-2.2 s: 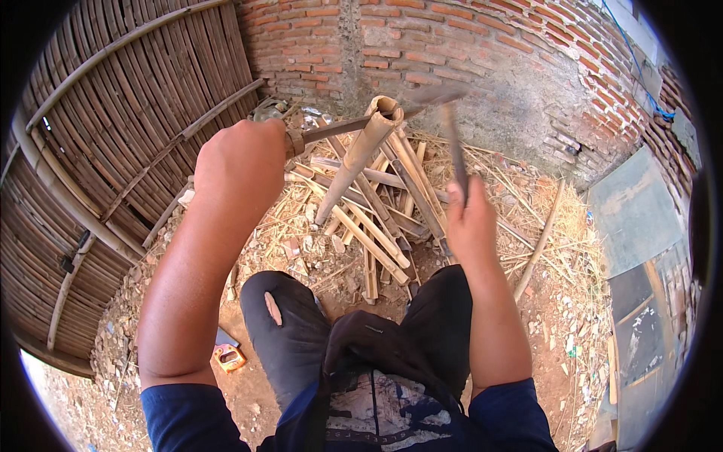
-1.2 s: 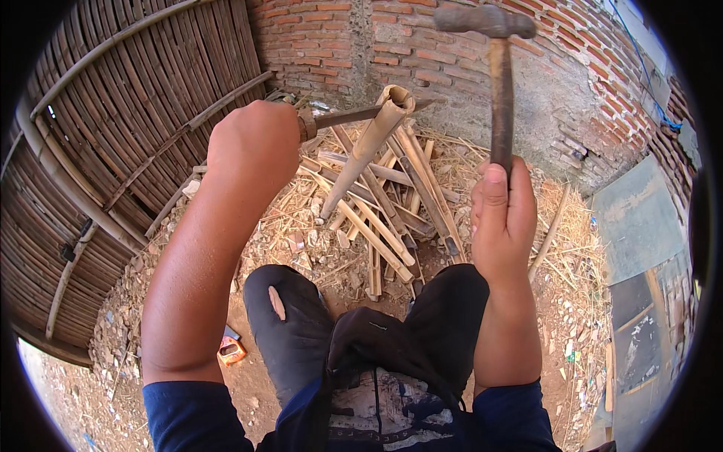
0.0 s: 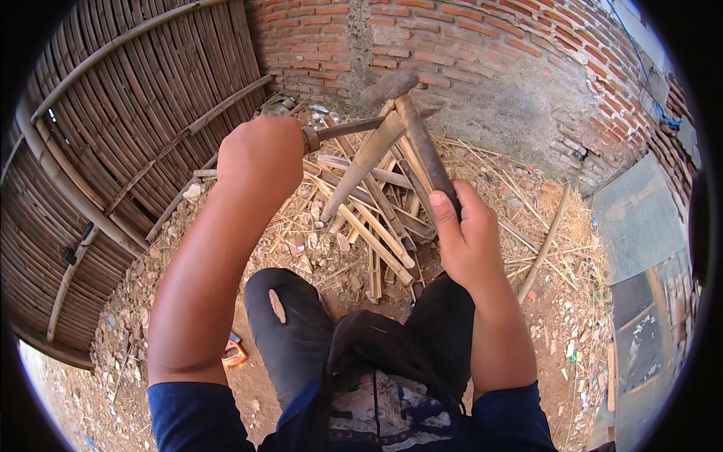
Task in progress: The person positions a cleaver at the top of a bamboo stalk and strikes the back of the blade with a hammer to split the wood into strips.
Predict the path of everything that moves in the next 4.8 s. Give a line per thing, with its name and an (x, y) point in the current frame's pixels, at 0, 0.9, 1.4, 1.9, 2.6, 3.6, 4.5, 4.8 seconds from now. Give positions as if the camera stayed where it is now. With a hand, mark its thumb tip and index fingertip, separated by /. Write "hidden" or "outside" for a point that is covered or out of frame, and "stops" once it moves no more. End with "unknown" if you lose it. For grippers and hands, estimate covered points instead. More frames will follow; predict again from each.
hammer with wooden handle: (419, 138) (458, 134) (473, 127) (493, 122) (439, 143) (530, 137) (428, 140) (479, 116)
cleaver with wooden handle: (339, 130) (332, 136) (331, 131) (317, 131) (313, 133) (314, 133) (321, 135) (322, 135)
hollow bamboo stalk: (364, 160) (367, 158) (365, 155) (355, 153) stops
left hand: (286, 155)/(281, 148) (286, 161)/(273, 153) (292, 158)/(274, 149) (279, 157)/(261, 149) (275, 159)/(257, 152) (271, 160)/(258, 150) (275, 159)/(265, 147) (277, 158)/(267, 148)
right hand: (437, 196)/(444, 197) (468, 179)/(474, 188) (477, 175)/(476, 184) (486, 173)/(481, 186) (455, 180)/(467, 187) (516, 174)/(495, 180) (446, 171)/(447, 185) (474, 160)/(458, 178)

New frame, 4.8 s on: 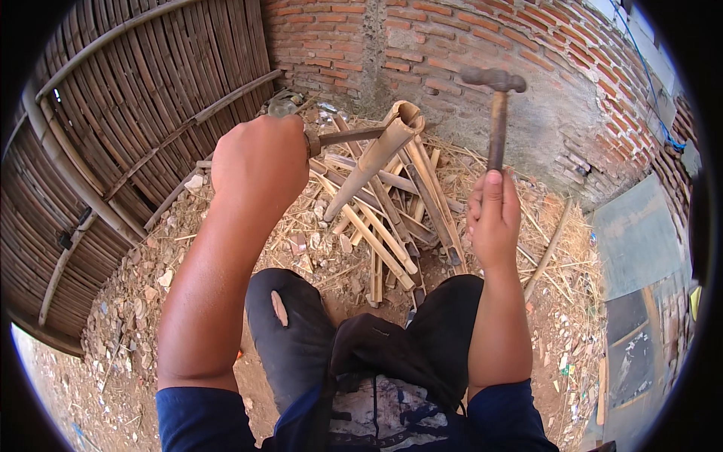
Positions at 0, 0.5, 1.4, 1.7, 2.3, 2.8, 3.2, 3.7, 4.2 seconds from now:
hammer with wooden handle: (497, 129) (527, 138) (522, 150) (506, 146) (512, 135) (452, 150) (500, 159) (415, 170) (429, 162)
cleaver with wooden handle: (340, 137) (337, 133) (336, 136) (335, 132) (327, 131) (343, 135) (349, 137) (342, 141) (365, 132)
left hand: (291, 157)/(281, 146) (291, 151)/(280, 141) (290, 153)/(279, 140) (290, 149)/(277, 137) (286, 150)/(273, 139) (301, 151)/(290, 142) (300, 153)/(295, 145) (312, 169)/(288, 148) (315, 147)/(309, 139)
right hand: (490, 172)/(472, 189) (500, 178)/(479, 195) (494, 182)/(477, 196) (493, 185)/(476, 201) (466, 198)/(451, 207) (425, 204)/(427, 210) (452, 207)/(443, 215) (416, 211)/(420, 221) (431, 204)/(433, 212)

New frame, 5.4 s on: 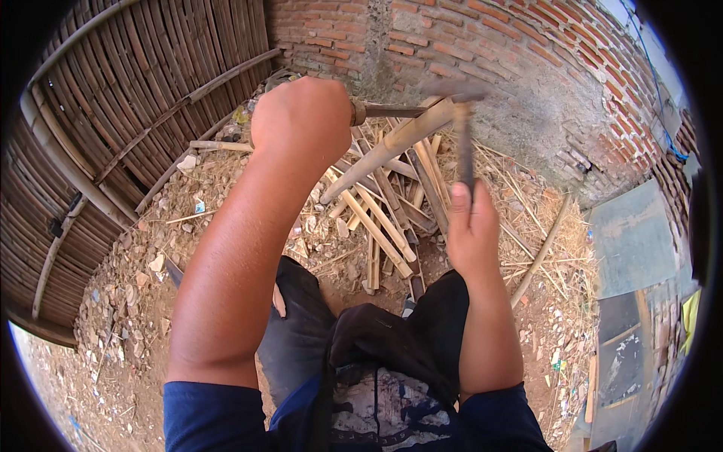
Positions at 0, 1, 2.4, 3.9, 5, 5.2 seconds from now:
hammer with wooden handle: (464, 145) (451, 151) (462, 141) (522, 154) (534, 123) (482, 133)
cleaver with wooden handle: (384, 111) (378, 115) (378, 116) (386, 122) (348, 113) (349, 119)
hollow bamboo stalk: (390, 147) (388, 148) (389, 146) (395, 148) (383, 133) (384, 141)
left hand: (330, 128)/(322, 119) (323, 128)/(319, 119) (329, 130)/(321, 122) (352, 145)/(335, 133) (315, 134)/(293, 123) (318, 135)/(298, 119)
right hand: (466, 184)/(461, 197) (454, 191)/(458, 198) (458, 188)/(458, 196) (476, 196)/(470, 201) (519, 163)/(509, 177) (485, 170)/(485, 184)

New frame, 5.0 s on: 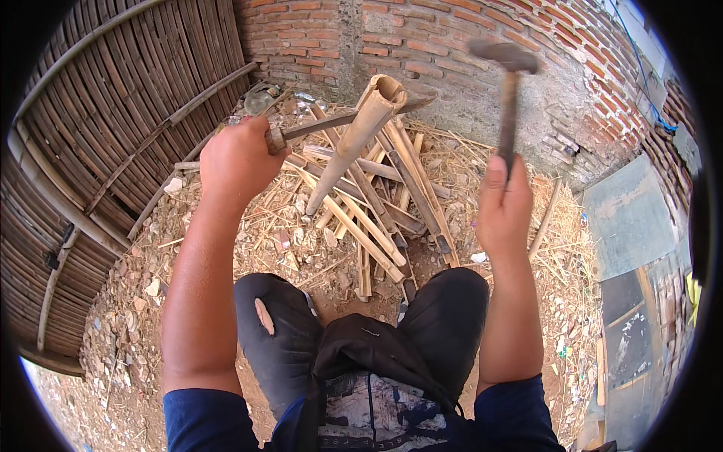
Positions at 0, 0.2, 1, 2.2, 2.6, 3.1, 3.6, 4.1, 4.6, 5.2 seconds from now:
hammer with wooden handle: (508, 115) (454, 133) (452, 130) (463, 125) (503, 115) (453, 136) (453, 137) (465, 129) (491, 118) (518, 119)
cleaver with wooden handle: (315, 127) (317, 133) (312, 125) (316, 126) (319, 125) (323, 127) (330, 126) (329, 128) (326, 130) (312, 129)
left hand: (284, 152)/(261, 143) (287, 152)/(266, 139) (282, 152)/(259, 143) (284, 154)/(266, 127) (290, 153)/(266, 137) (294, 154)/(269, 144) (301, 153)/(276, 142) (297, 152)/(273, 143) (294, 155)/(270, 140) (286, 155)/(262, 138)
right hand: (495, 161)/(486, 176) (460, 172)/(463, 185) (460, 166)/(471, 177) (460, 164)/(469, 178) (477, 159)/(472, 175) (467, 163)/(466, 178) (452, 171)/(458, 188) (467, 166)/(468, 184) (487, 157)/(476, 179) (486, 161)/(475, 174)

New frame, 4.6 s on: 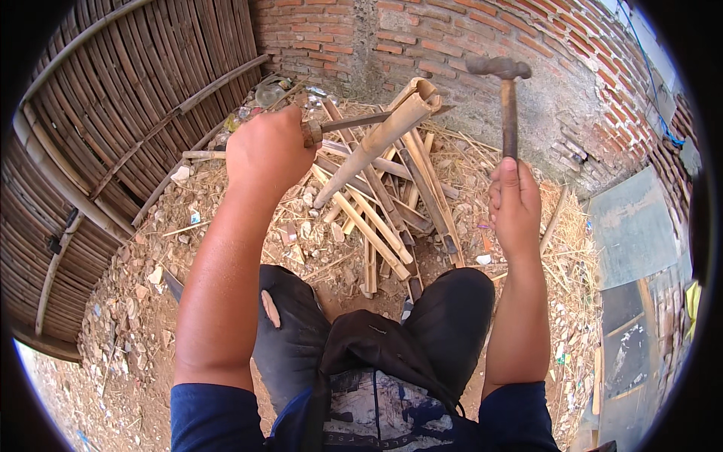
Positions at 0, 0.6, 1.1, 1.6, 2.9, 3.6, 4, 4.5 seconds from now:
hammer with wooden handle: (509, 122) (536, 124) (506, 136) (466, 139) (457, 135) (523, 123) (502, 121) (531, 124)
cleaver with wooden handle: (346, 123) (331, 122) (337, 124) (340, 121) (334, 119) (325, 117) (314, 118) (322, 123)
hollow bamboo stalk: (374, 144) (368, 140) (370, 142) (368, 142) (369, 138) (360, 137) (352, 136) (352, 142)
left hand: (312, 147)/(288, 130) (304, 146)/(280, 128) (306, 149)/(283, 124) (308, 147)/(286, 122) (305, 143)/(279, 130) (292, 140)/(269, 128) (285, 139)/(259, 132) (276, 145)/(267, 136)
right hand: (504, 160)/(491, 181) (503, 164)/(491, 176) (494, 170)/(485, 178) (477, 170)/(475, 186) (468, 165)/(469, 185) (492, 159)/(484, 178) (498, 162)/(490, 180) (505, 161)/(488, 180)

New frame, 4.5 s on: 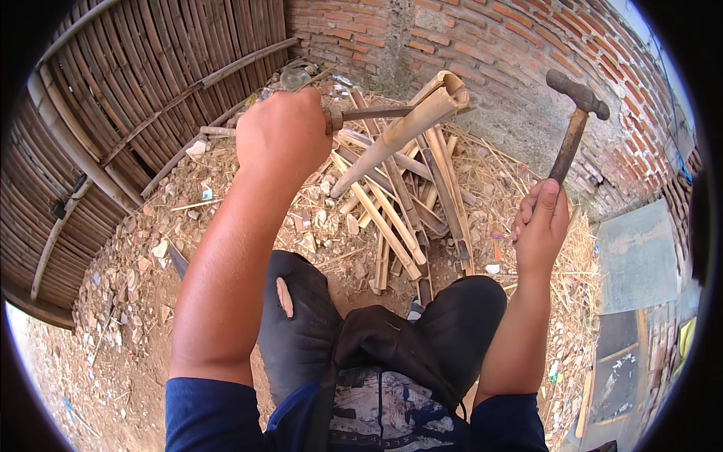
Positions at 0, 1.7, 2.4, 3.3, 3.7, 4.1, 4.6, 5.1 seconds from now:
hammer with wooden handle: (569, 146) (565, 110) (484, 115) (475, 122) (445, 129) (445, 120) stops
cleaver with wooden handle: (366, 113) (344, 95) (339, 96) (328, 94) (320, 91) stops
hollow bamboo stalk: (394, 137) (386, 119) (381, 119) (370, 117) (365, 113) stops
left hand: (315, 128)/(306, 119) (309, 113)/(281, 103) (304, 113)/(278, 103) (290, 111)/(267, 103) stops
right hand: (541, 178)/(522, 194) (525, 141)/(511, 161) (487, 141)/(489, 164) (478, 156)/(477, 178) (458, 159)/(469, 176) (453, 139)/(459, 159) (439, 151)/(451, 169) (449, 152)/(460, 166)

